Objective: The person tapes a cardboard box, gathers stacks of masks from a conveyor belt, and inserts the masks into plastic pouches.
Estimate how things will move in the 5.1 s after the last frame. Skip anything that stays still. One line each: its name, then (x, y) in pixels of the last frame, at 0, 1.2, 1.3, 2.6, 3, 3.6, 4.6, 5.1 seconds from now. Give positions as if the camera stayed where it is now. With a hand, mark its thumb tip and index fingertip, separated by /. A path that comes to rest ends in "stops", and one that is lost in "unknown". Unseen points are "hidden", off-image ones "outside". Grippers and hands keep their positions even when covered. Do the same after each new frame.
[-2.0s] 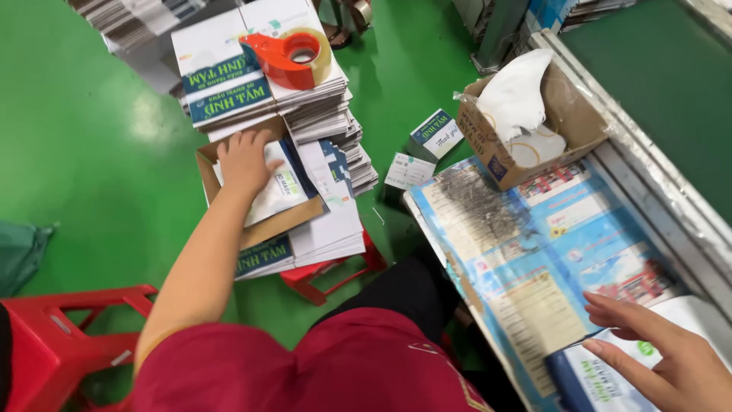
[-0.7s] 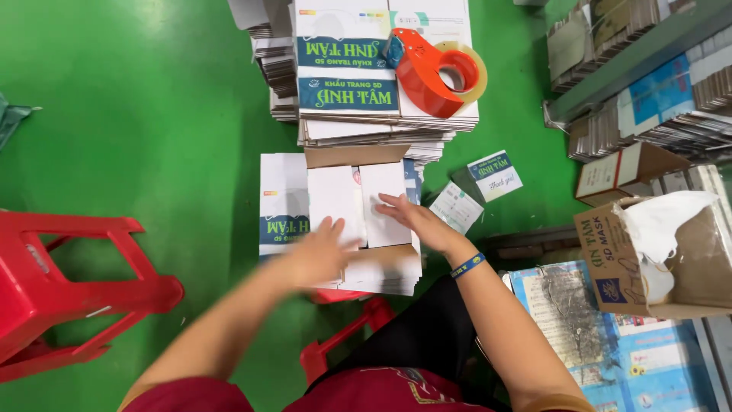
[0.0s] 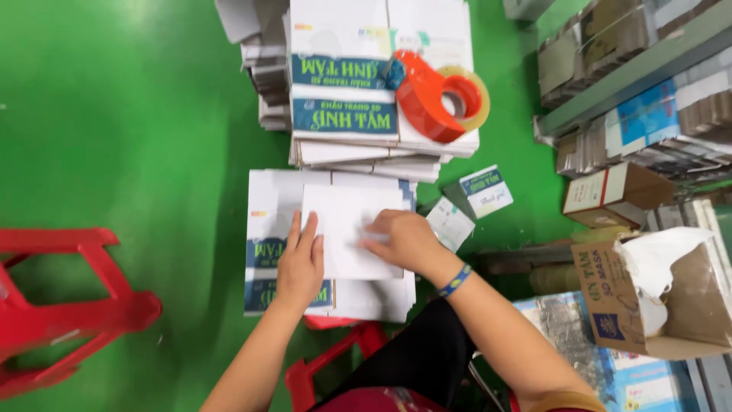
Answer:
white cardboard box filled with mask pouches: (352, 231) (372, 260) (367, 265) (357, 268) (357, 268) (356, 258) (337, 260) (333, 257)
orange tape dispenser: (438, 97) (397, 268) (398, 266) (405, 260) (384, 263) (368, 263) (445, 272) (462, 228)
left hand: (320, 241)/(315, 214) (339, 222)/(336, 211) (335, 221)/(331, 204) (357, 217)/(364, 231) (315, 204)/(321, 214) (313, 223)/(296, 213) (296, 232)/(287, 196) (293, 245)/(287, 211)
right hand: (365, 239)/(375, 217) (407, 262)/(420, 258) (408, 260)/(420, 256) (413, 255)/(422, 248) (386, 255)/(416, 260) (354, 253)/(404, 260) (443, 260)/(465, 269) (458, 220)/(472, 223)

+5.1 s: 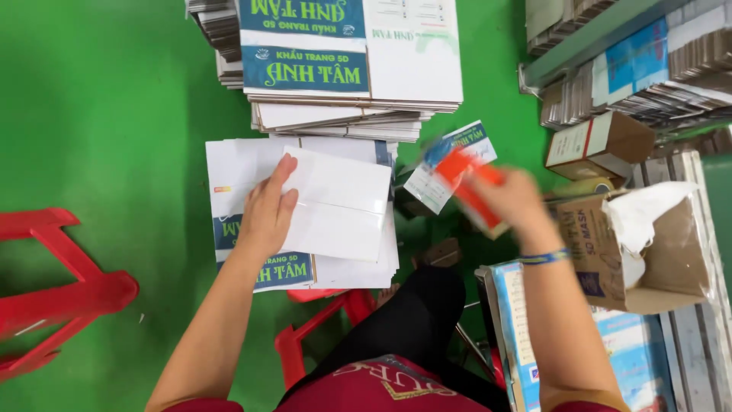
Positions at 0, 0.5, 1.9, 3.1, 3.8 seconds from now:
white cardboard box filled with mask pouches: (334, 206) (331, 196) (351, 201) outside hidden
orange tape dispenser: (471, 185) (431, 40) (431, 40) (431, 40) (471, 25)
white cardboard box with Thank you flap: (352, 44) (352, 44) (352, 44) (352, 44) outside
left hand: (292, 192)/(287, 155) (291, 184)/(275, 146) (293, 190)/(300, 187) (462, 121)/(489, 82) (324, 78)/(330, 47)
right hand: (468, 177)/(482, 182) (395, 138)/(446, 104) (387, 213)/(374, 206) (620, 161)/(695, 109) (455, 75)/(480, 43)

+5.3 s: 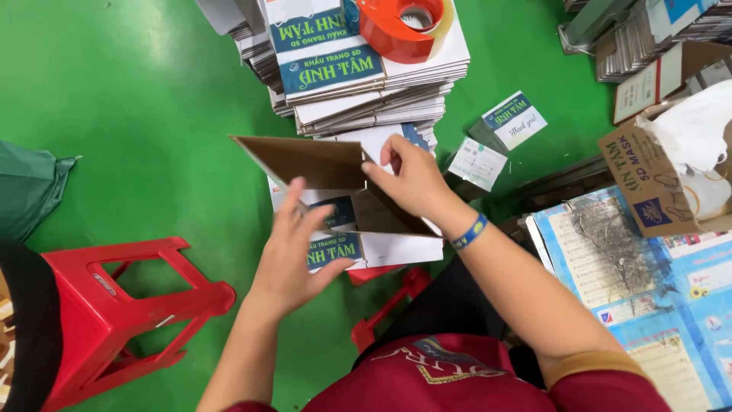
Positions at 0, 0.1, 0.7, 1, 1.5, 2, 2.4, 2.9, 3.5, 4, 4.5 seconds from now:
orange tape dispenser: (400, 23) (400, 23) (400, 23) (400, 23) (416, 35) (365, 198) (376, 211) (389, 209) (405, 210) (398, 205) (456, 218)
white cardboard box with Thank you flap: (337, 189) (354, 177) (339, 165) (349, 182) (353, 192) (343, 239) (321, 256) (291, 294) (291, 294) (295, 298) (324, 267)
left hand: (349, 259)/(328, 211) (361, 254)/(354, 225) (327, 217)/(290, 169) (329, 214)/(256, 176) (310, 202)/(308, 183) (323, 208)/(323, 192) (325, 194)/(328, 175) (340, 169)/(348, 181) (342, 169)/(340, 179) (348, 188)/(310, 130) (358, 240)/(342, 144)
right hand: (371, 170)/(390, 162) (396, 147)/(407, 137) (355, 174)/(352, 179) (358, 201)/(361, 178) (395, 84)/(429, 42) (400, 205)/(412, 185) (393, 207)/(411, 201) (411, 215)/(421, 198) (407, 213)/(443, 210) (383, 205)/(430, 202) (451, 221)/(477, 212)

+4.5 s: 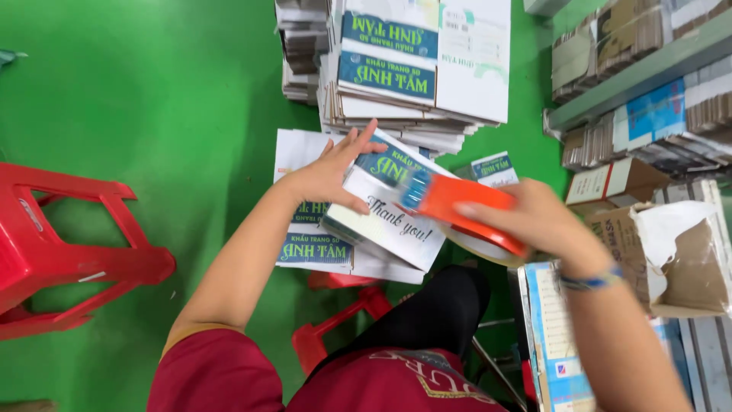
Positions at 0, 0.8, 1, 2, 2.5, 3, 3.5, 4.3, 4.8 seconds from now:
orange tape dispenser: (467, 212) (474, 242) (462, 120) (406, 39) stops
white cardboard box with Thank you flap: (389, 204) (395, 165) (392, 167) (346, 172) (388, 172) (350, 159) (350, 164) (346, 183) (342, 160)
left hand: (364, 214)/(372, 120) (329, 207)/(322, 120) (331, 209)/(322, 122) (282, 191)/(292, 186) (329, 151)/(311, 116) (359, 257)/(366, 233) (375, 227)/(363, 206) (305, 141)/(303, 112) (258, 157)/(238, 141)
right hand: (466, 211)/(483, 212) (491, 219)/(488, 235) (471, 133)/(491, 113) (421, 173)/(404, 153) (434, 141)/(431, 121) (400, 138)/(393, 137) (474, 306)/(462, 285) outside/(543, 407) outside

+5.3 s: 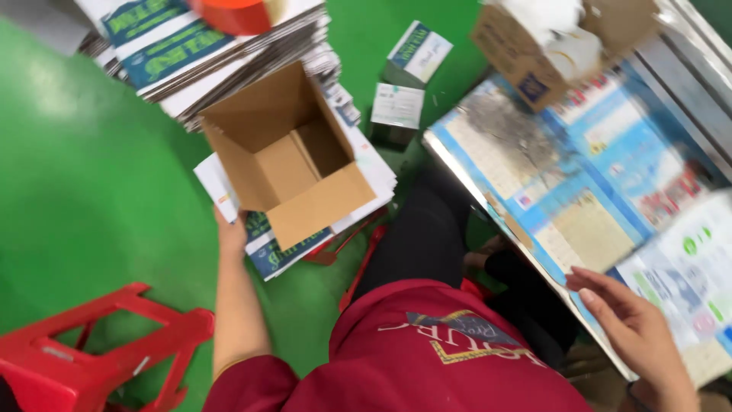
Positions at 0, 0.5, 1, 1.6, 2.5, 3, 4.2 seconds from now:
stack of white masks: hidden outside outside outside (578, 232) (575, 296) (638, 285)
white and blue plastic mask pouch: (681, 275) (681, 275) (681, 275) (681, 275) (681, 275) (678, 277) (701, 320)
left hand: (241, 205)/(217, 196) (549, 19)/outside outside outside (581, 226)/(607, 203) (602, 260)/(602, 253) (672, 278)/(670, 269)
right hand: (586, 296)/(577, 272) outside outside outside (589, 234)/(614, 206) (656, 319)/(658, 306) (690, 303)/(719, 287)

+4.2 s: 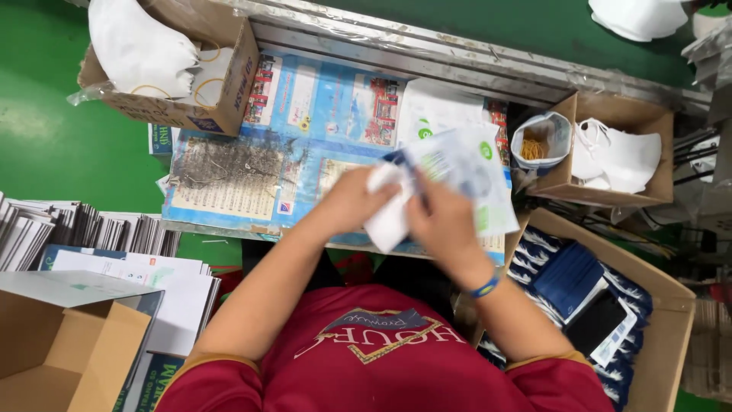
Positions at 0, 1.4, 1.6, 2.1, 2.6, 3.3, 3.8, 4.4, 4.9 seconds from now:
white and blue plastic mask pouch: (457, 181) (394, 242) (351, 180) (306, 120) stops
stack of white masks: hidden hidden outside outside outside (331, 205) (340, 223) (368, 231) (413, 270)
white and blue plastic mask pouch: (440, 109) (440, 109) (440, 109) (440, 109) (440, 109) (440, 109) (440, 109) (448, 132) (450, 141)
left hand: (393, 187)/(394, 177) (381, 219)/(374, 215) (346, 133)/(341, 120) (366, 47)/(364, 13) outside (330, 220)/(318, 176) (332, 209)/(333, 186) (354, 234)/(352, 211) (411, 272)/(409, 256)
right hand: (410, 200)/(414, 172) (422, 217)/(417, 210) (431, 137)/(422, 132) outside outside (338, 222)/(330, 170) (350, 218)/(350, 190) (436, 208)/(434, 190) (438, 197)/(430, 181)

